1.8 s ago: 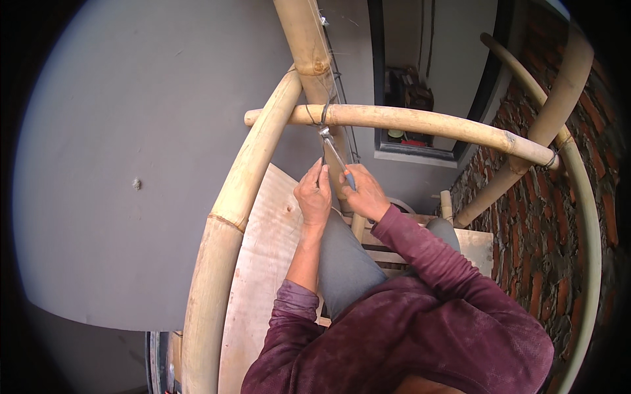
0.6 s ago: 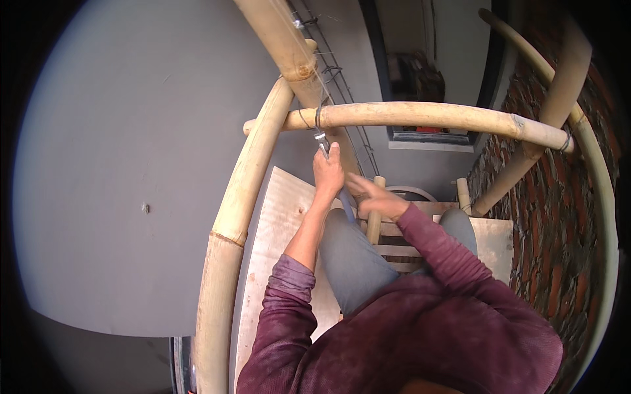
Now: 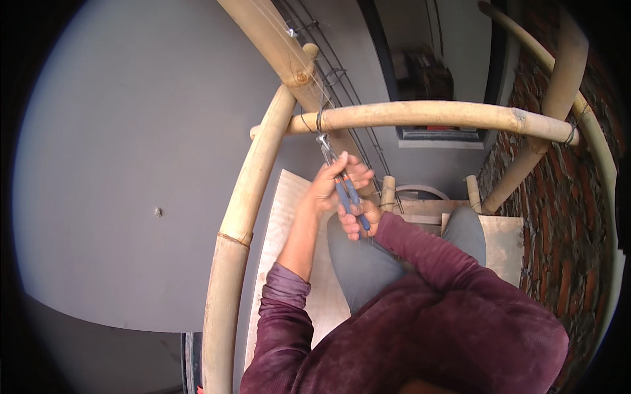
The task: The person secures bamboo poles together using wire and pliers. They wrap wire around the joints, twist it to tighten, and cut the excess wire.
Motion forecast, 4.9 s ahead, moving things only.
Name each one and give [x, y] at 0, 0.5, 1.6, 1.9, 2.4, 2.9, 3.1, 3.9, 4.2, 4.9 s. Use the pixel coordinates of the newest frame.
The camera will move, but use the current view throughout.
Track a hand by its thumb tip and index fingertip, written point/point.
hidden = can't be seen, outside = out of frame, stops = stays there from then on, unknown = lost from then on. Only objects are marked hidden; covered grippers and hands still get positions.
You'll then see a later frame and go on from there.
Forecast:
blue-handled pliers: [340, 178] [337, 172] [342, 171] [353, 162] [359, 148] [342, 176] [345, 176] [350, 185] [351, 214] [433, 259]
left hand: [340, 151]/[346, 163] [343, 158]/[341, 166] [345, 148]/[352, 163] [359, 143]/[366, 150] [367, 139]/[372, 140] [336, 155]/[352, 163] [334, 152]/[355, 165] [341, 183]/[358, 167] [326, 210]/[338, 193] [329, 163]/[329, 158]
right hand: [350, 209]/[340, 215] [336, 214]/[340, 204] [350, 207]/[363, 181] [384, 185]/[382, 164] [387, 166]/[375, 141] [367, 214]/[343, 203] [360, 210]/[341, 200] [366, 207]/[363, 180] [364, 230]/[376, 189] [448, 278]/[425, 263]

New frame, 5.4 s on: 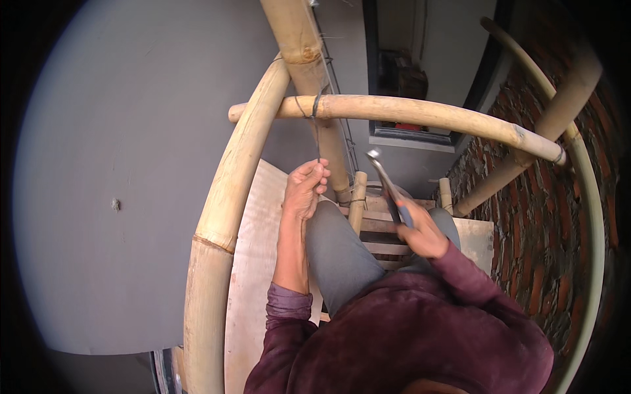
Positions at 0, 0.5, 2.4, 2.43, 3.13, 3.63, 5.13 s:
blue-handled pliers: [391, 192] [346, 157] [354, 155] [353, 157] [339, 169] [339, 162] [395, 229]
dark tie wire: [315, 114] [321, 110] [321, 107] [319, 108] [321, 111] [320, 107] [319, 102]
left hand: [320, 164]/[326, 162] [326, 162]/[330, 162] [347, 121]/[351, 137] [347, 122]/[351, 138] [338, 138]/[346, 154] [348, 148]/[355, 149] [393, 215]/[392, 213]
right hand: [403, 229]/[391, 189] [363, 193]/[362, 156] [365, 188]/[377, 164] [366, 188]/[377, 165] [349, 207]/[348, 192] [336, 205]/[345, 187] [386, 267]/[389, 255]

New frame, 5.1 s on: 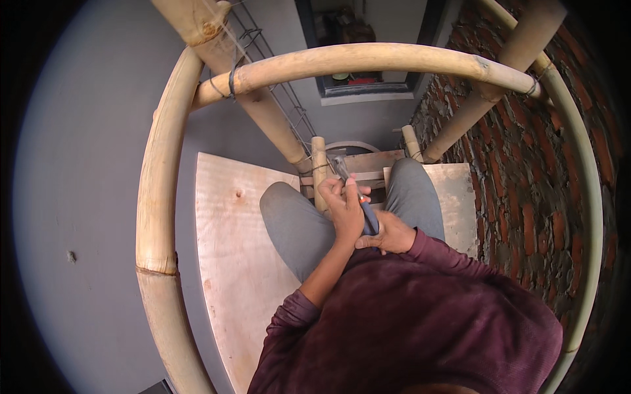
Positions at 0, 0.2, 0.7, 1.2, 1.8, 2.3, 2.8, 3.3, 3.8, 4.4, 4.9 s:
blue-handled pliers: [355, 195] [362, 205] [453, 169] [485, 148] [589, 196] [530, 218] [454, 328] outside outside outside outside
short wire offcut: hidden [341, 165] [350, 156] [387, 201] [304, 314] hidden hidden hidden hidden hidden hidden
left hand: [349, 180]/[349, 177] [354, 188]/[357, 186] [333, 144]/[340, 148] [396, 194]/[397, 200] [326, 316]/[321, 311] [254, 361]/[200, 342] outside outside [516, 376]/[516, 371] outside [506, 389]/[504, 381]
right hand: [355, 239]/[356, 223] [366, 232]/[363, 215] [453, 202]/[445, 173] [498, 177]/[478, 173] [589, 225]/[593, 199] [557, 243]/[541, 213] [507, 208]/[470, 184] outside outside/[243, 393] outside outside/[254, 388]

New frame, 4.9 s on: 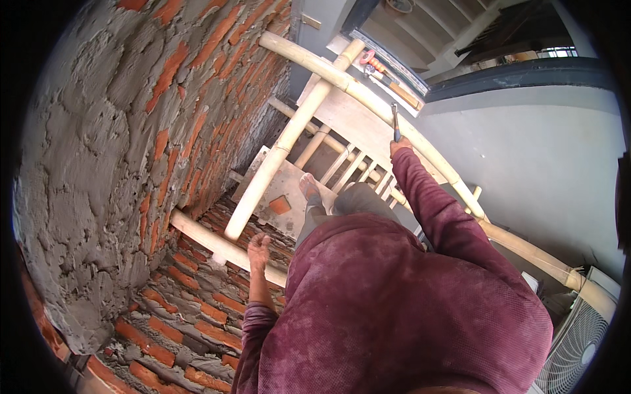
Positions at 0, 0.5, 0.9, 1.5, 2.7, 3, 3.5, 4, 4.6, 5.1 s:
blue-handled pliers: [396, 124] [386, 121] [377, 92] [370, 94] [372, 151] [372, 159] [398, 184] [405, 183] [406, 171] [395, 156]
left hand: [268, 235]/[263, 234] [280, 232]/[278, 239] [288, 242]/[290, 248] [328, 231]/[328, 234] [257, 250]/[260, 258] [273, 228]/[270, 232] [305, 140]/[289, 120] [301, 132]/[289, 120] [301, 123]/[295, 119] [335, 168]/[323, 159]
right hand: [392, 140]/[397, 140] [392, 139]/[401, 125] [374, 108]/[392, 103] [370, 111]/[383, 103] [387, 166]/[392, 159] [379, 173]/[384, 167] [395, 193]/[397, 185] [409, 199]/[413, 193] [414, 186]/[418, 182] [407, 171]/[408, 166]

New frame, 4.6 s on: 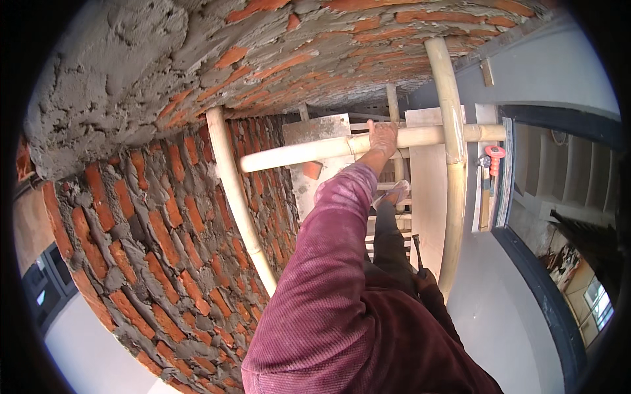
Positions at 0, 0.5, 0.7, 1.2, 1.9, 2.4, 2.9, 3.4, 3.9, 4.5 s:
blue-handled pliers: [419, 258] [425, 241] [430, 228] [429, 218] [425, 229] [401, 256] [389, 270] [400, 247] hidden hidden
left hand: [391, 137]/[390, 128] [373, 204]/[373, 186] [323, 236]/[318, 230] outside/[388, 385] outside outside [315, 165]/[311, 169] [330, 173]/[329, 171] [302, 145]/[300, 148] [331, 155]/[329, 154]
right hand: [410, 274]/[416, 274] [419, 261]/[424, 258] [423, 247]/[426, 248] [421, 236]/[424, 234] [414, 245]/[418, 241] [392, 254]/[395, 254] [372, 276]/[373, 278] [388, 256]/[390, 257] [385, 247]/[387, 247] [385, 242]/[387, 243]

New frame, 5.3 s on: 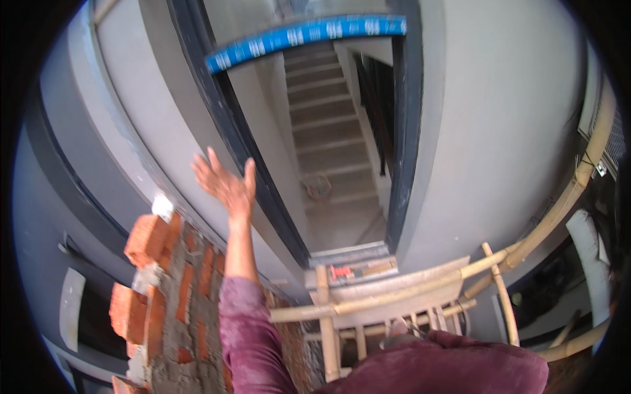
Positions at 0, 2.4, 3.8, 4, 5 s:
blue-handled pliers: [414, 328] hidden [371, 273] [367, 270] [130, 278]
left hand: [254, 162]/[211, 152] [236, 174]/[202, 174] [226, 185]/[197, 177] [240, 178]/[206, 175] [333, 366]/[330, 367]
right hand: [421, 342]/[424, 339] [412, 351]/[415, 348] [368, 272]/[366, 267] [371, 272]/[368, 266] [142, 273]/[128, 267]

